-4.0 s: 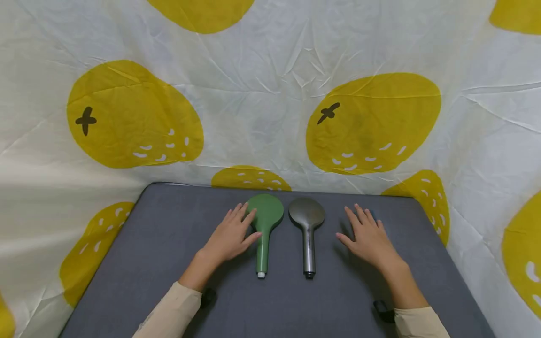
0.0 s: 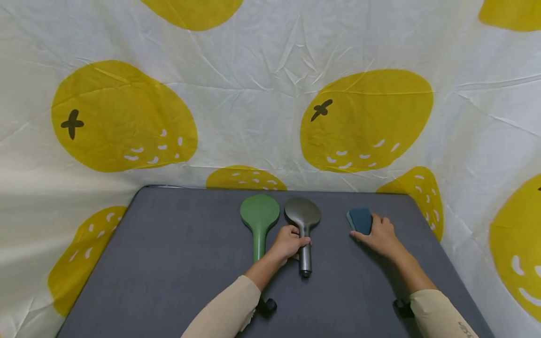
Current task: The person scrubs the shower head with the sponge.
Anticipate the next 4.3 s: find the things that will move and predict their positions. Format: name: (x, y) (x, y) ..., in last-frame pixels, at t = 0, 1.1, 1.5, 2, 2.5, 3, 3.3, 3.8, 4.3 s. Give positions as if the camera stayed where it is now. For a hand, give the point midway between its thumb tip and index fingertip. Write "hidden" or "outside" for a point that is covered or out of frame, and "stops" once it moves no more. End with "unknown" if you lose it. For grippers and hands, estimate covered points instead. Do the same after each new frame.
silver shower head: (303, 225) (295, 216) (291, 209) (290, 205) (286, 203) (289, 202) (289, 204) (293, 206) (296, 208)
blue sponge: (360, 221) (357, 216) (353, 210) (339, 199) (311, 203) (292, 206) (292, 205) (299, 178) (311, 161)
left hand: (313, 238) (302, 231) (299, 225) (298, 225) (295, 224) (298, 224) (297, 225) stops
right hand: (370, 224) (368, 219) (364, 212) (350, 205) (323, 210) (301, 219) (300, 216) (305, 188) (314, 168)

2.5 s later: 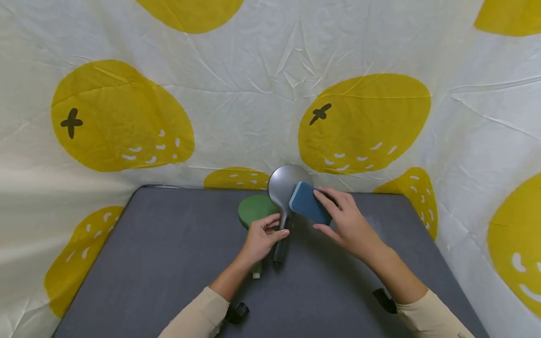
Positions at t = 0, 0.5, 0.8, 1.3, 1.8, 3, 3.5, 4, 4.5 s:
silver shower head: (284, 204) (287, 202) (288, 204) (291, 207) (294, 209) (289, 206) (292, 208) (289, 211) (288, 206)
blue sponge: (309, 204) (291, 207) (290, 205) (297, 178) (309, 162) (291, 205) (296, 174) (294, 177) (296, 211)
right hand: (321, 211) (299, 219) (298, 217) (303, 189) (312, 169) (296, 217) (301, 181) (299, 186) (301, 223)

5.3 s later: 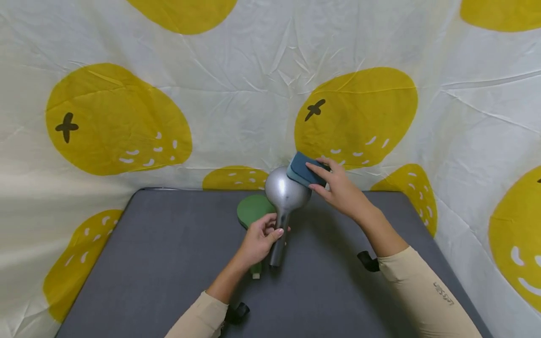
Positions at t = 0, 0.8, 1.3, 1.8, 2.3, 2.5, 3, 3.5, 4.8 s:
silver shower head: (285, 205) (277, 203) (275, 200) (280, 201) (277, 199) (276, 197) (278, 196) (282, 201) (284, 213)
blue sponge: (308, 171) (295, 195) (295, 199) (306, 169) (303, 180) (297, 190) (289, 204) (288, 204) (301, 175)
right hand: (314, 177) (304, 204) (299, 208) (312, 177) (310, 188) (305, 201) (297, 213) (297, 214) (310, 184)

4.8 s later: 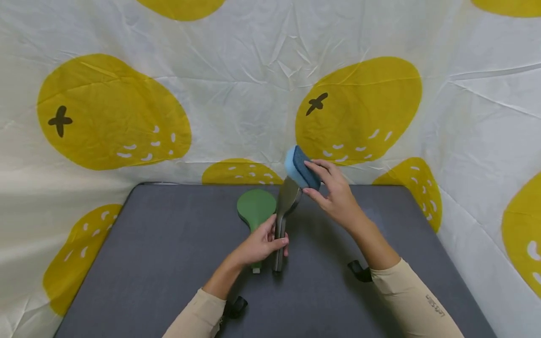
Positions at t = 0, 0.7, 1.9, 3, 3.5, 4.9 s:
blue sponge: (303, 169) (290, 194) (305, 164) (290, 203) (293, 188) (295, 187)
right hand: (311, 178) (295, 207) (311, 173) (297, 215) (300, 198) (302, 199)

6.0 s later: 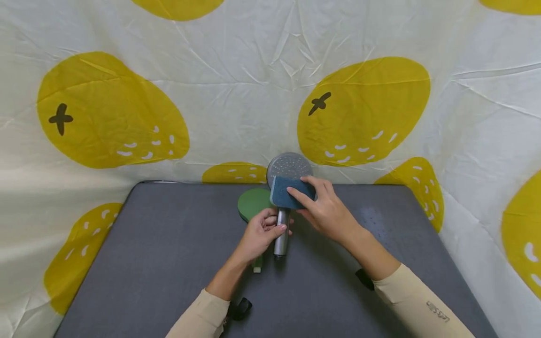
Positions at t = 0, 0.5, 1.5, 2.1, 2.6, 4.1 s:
blue sponge: (292, 193) (301, 171) (291, 206) (308, 175) (306, 172) (297, 192)
right hand: (299, 203) (308, 180) (297, 217) (314, 185) (312, 184) (307, 204)

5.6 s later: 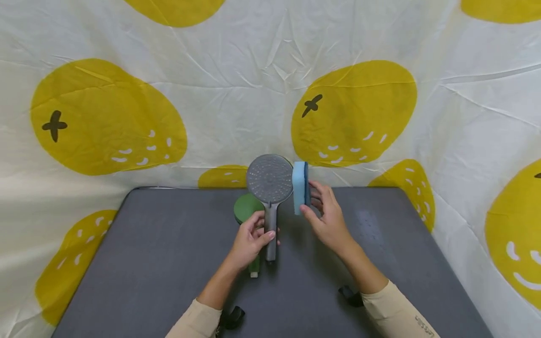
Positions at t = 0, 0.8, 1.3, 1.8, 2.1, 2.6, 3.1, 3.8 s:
silver shower head: (271, 194) (279, 201) (278, 200) (281, 206) (281, 211) stops
blue sponge: (301, 188) (311, 171) (315, 186) (313, 176) (299, 184) (309, 182) (307, 184) (282, 203)
right hand: (310, 195) (324, 173) (327, 186) (322, 182) (305, 194) (313, 192) (311, 195) (288, 215)

